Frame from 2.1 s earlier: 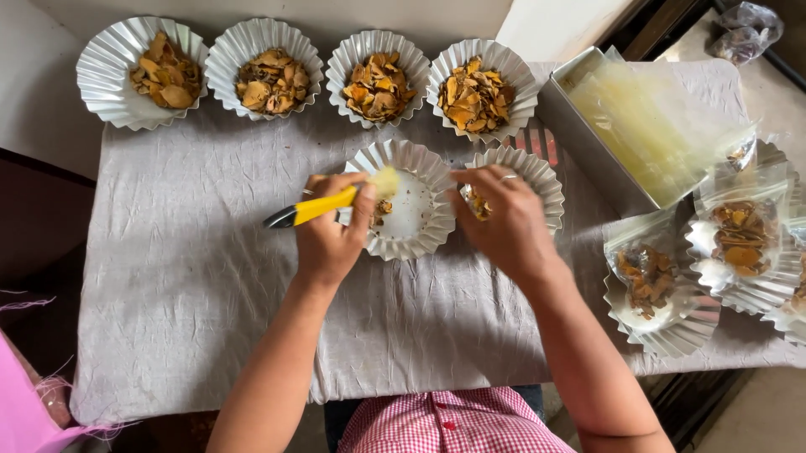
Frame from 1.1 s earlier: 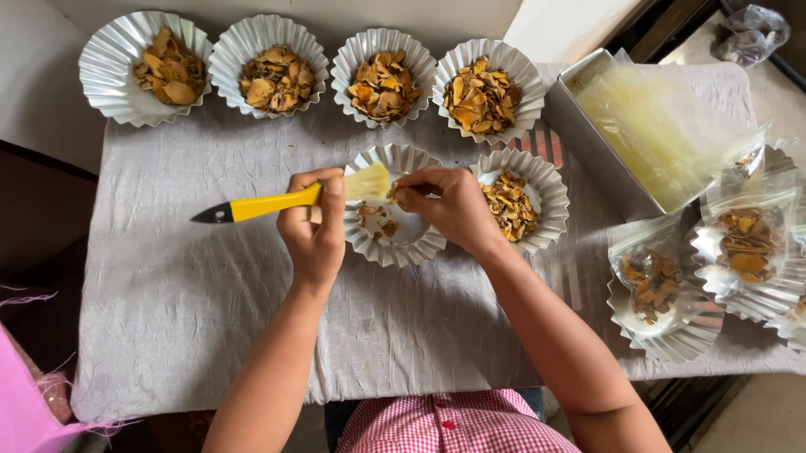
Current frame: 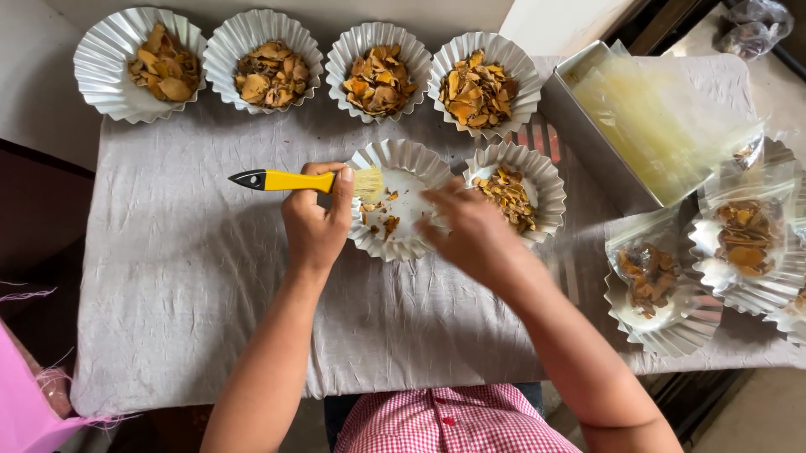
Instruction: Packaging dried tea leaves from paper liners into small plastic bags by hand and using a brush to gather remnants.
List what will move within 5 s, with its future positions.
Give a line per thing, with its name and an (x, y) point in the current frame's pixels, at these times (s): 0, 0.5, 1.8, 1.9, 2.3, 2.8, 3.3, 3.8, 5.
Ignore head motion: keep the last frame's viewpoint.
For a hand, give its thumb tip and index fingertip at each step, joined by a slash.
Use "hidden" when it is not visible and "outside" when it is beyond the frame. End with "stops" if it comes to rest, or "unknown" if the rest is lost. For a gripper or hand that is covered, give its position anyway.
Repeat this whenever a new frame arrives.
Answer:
yellow-handled brush: (306, 181) (300, 178) (298, 186) (288, 189) (301, 205) (369, 199) (371, 199) (318, 187) (302, 189)
left hand: (345, 171)/(345, 169) (339, 169)/(341, 168) (336, 171)/(335, 166) (331, 173)/(332, 168) (359, 193)/(360, 187) (394, 203)/(385, 201) (399, 192)/(389, 183) (351, 170)/(347, 161) (354, 186)/(358, 179)
right hand: (425, 229)/(424, 200) (396, 214)/(392, 193) (383, 220)/(385, 218) (387, 215)/(389, 210) (412, 186)/(408, 183) (525, 188)/(530, 177) (519, 187)/(522, 171) (401, 230)/(402, 196) (405, 189)/(405, 184)

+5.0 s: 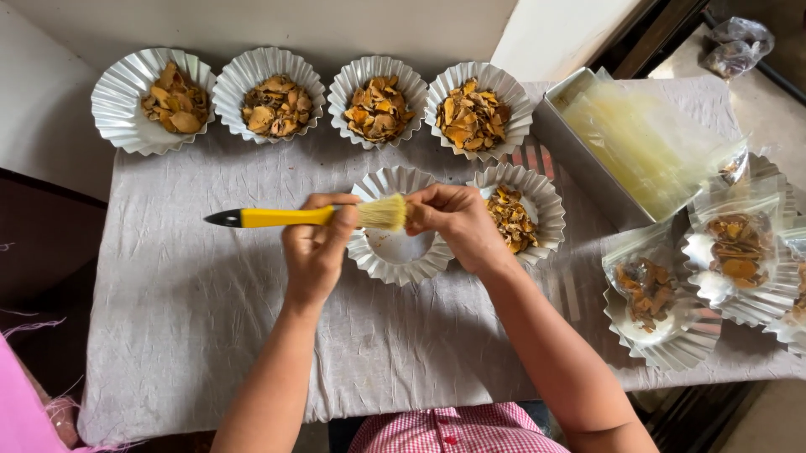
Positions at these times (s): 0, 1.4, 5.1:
yellow-handled brush: (307, 216) (258, 232) (245, 210)
wide fluted silver liner: (402, 226) (676, 259) outside
left hand: (356, 212)/(360, 205) (294, 204)/(296, 197) (292, 198)/(305, 204)
right hand: (405, 213)/(404, 208) (638, 325)/(628, 306) (795, 281)/(791, 316)

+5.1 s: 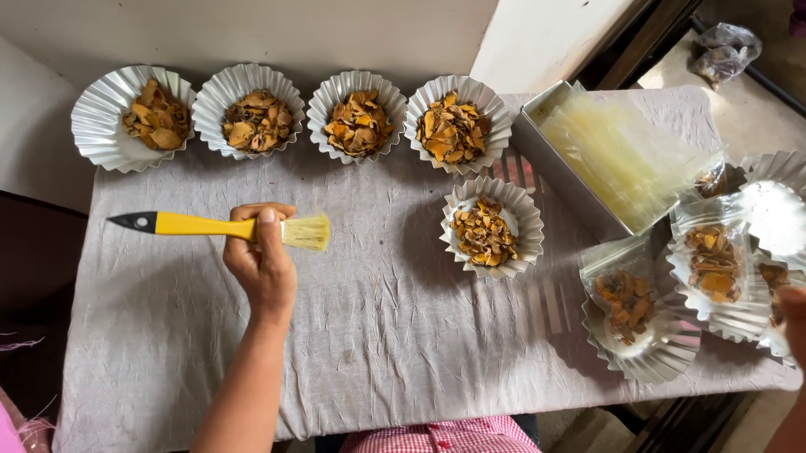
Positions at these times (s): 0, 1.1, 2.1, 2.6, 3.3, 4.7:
yellow-handled brush: (220, 226) (323, 110) (299, 117) stops
small fluted silver liner: (491, 226) (491, 226) (374, 212) (360, 231) stops
small clear plastic bag: hidden hidden (666, 89) (487, 213) (473, 261) (429, 217)
bunch of small dried tea leaves: (484, 233) (484, 233) (378, 217) (363, 224) stops
left hand: (268, 214)/(282, 219) (313, 136)/(305, 124) (374, 272)/(365, 225) (424, 271)/(423, 239) (424, 313)/(434, 258) (397, 269)/(391, 248)
right hand: (777, 290)/(774, 324) (402, 271)/(402, 235) (697, 102)/(696, 101) (533, 190)/(527, 188) (424, 307)/(499, 200) (411, 249)/(422, 173)

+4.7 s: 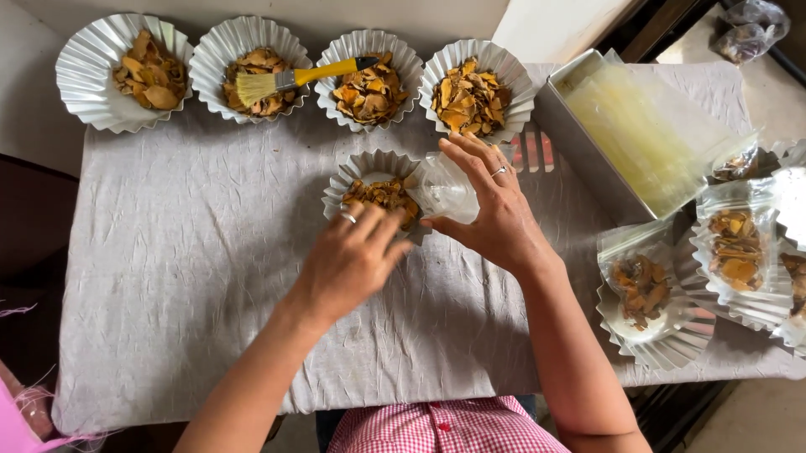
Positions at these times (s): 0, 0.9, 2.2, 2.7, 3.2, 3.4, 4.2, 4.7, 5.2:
small clear plastic bag: (445, 190) (441, 193) (433, 193) (462, 193) (456, 194) (451, 197) (433, 192) (492, 203) (462, 200)
bunch of small dried tea leaves: (382, 200) (395, 203) (391, 212) (408, 205) (410, 199) (403, 209) (420, 197) (403, 212) (405, 208)
left hand: (406, 243)/(401, 221) (376, 212)/(378, 199) (383, 189)/(406, 165) (399, 236)/(398, 189) (390, 211)/(395, 191) (379, 208)/(395, 190) (410, 178)/(419, 161) (389, 205)/(400, 180) (362, 219)/(390, 196)
right hand: (424, 224)/(440, 142) (416, 229)/(431, 146) (403, 247)/(439, 141) (430, 238)/(469, 137) (434, 239)/(462, 146) (431, 242)/(457, 148) (403, 235)/(433, 141) (447, 244)/(507, 151) (441, 246)/(473, 154)

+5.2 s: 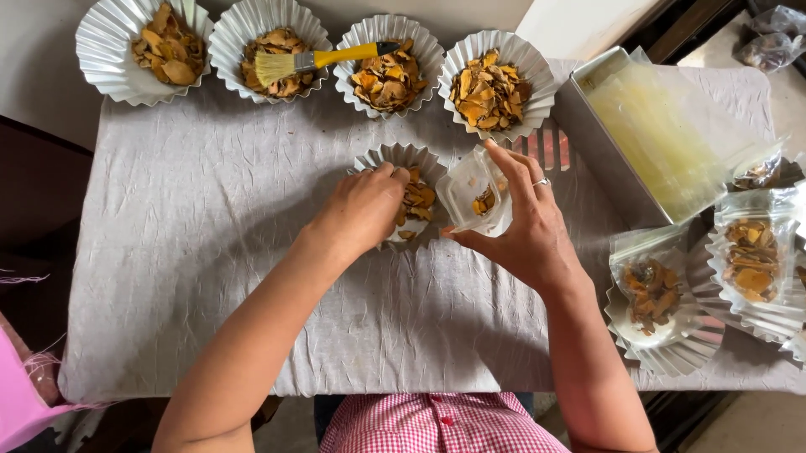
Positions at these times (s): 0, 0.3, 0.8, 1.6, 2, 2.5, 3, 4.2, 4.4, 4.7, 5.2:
small clear plastic bag: (475, 193) (470, 194) (463, 191) (450, 185) (483, 191) (464, 189) (457, 176) (480, 177) (471, 181) (470, 182) (462, 190)
bunch of small dried tea leaves: (414, 199) (420, 201) (388, 186) (445, 188) (485, 194) (469, 192) (461, 177) (483, 182) (474, 185) (474, 186) (465, 192)
left hand: (371, 208)/(400, 186) (379, 203)/(409, 188) (394, 193)/(401, 177) (426, 166)/(435, 164) (408, 213)/(426, 195) (383, 223)/(393, 216) (402, 193)/(403, 176) (382, 217)/(397, 207) (395, 235)/(407, 202) (375, 232)/(387, 206) (362, 225)/(382, 200)
right hand: (451, 237)/(489, 145) (448, 235)/(483, 148) (441, 234)/(470, 148) (420, 232)/(459, 139) (452, 233)/(499, 152) (445, 236)/(478, 145) (433, 217)/(471, 138) (450, 220)/(493, 146) (445, 224)/(486, 148) (446, 225)/(484, 148) (442, 231)/(476, 151)

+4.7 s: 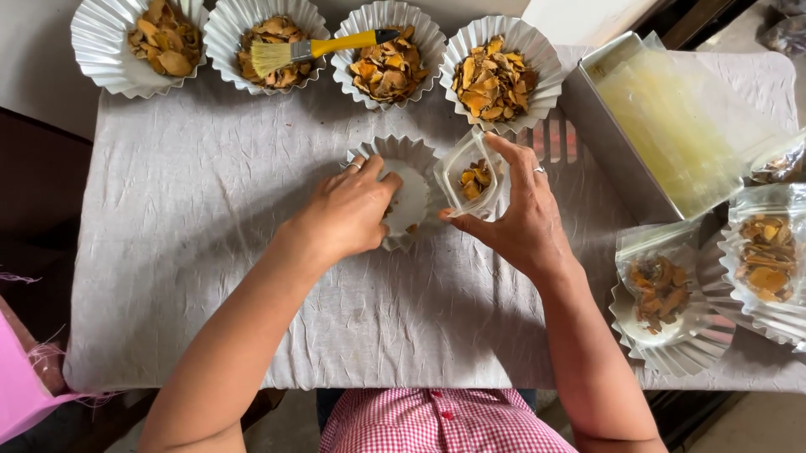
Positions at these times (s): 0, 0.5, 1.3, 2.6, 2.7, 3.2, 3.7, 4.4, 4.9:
small clear plastic bag: (471, 176) (462, 184) (452, 184) (470, 177) (469, 175) (469, 182) (466, 183) (453, 190) (459, 187)
bunch of small dried tea leaves: (475, 180) (466, 186) (442, 181) (475, 182) (474, 180) (472, 185) (469, 185) (456, 191) (463, 191)
left hand: (375, 226)/(387, 199) (362, 218)/(382, 193) (441, 194)/(444, 159) (361, 232)/(384, 191) (362, 229)/(392, 173) (371, 218)/(398, 192) (377, 230)/(404, 192) (393, 189)/(401, 187) (409, 183)/(419, 167)
right hand: (446, 220)/(486, 141) (442, 226)/(478, 143) (432, 223)/(465, 146) (443, 218)/(486, 144) (443, 218)/(487, 144) (443, 222)/(485, 144) (442, 226)/(481, 146) (437, 230)/(469, 156) (439, 228)/(479, 154)

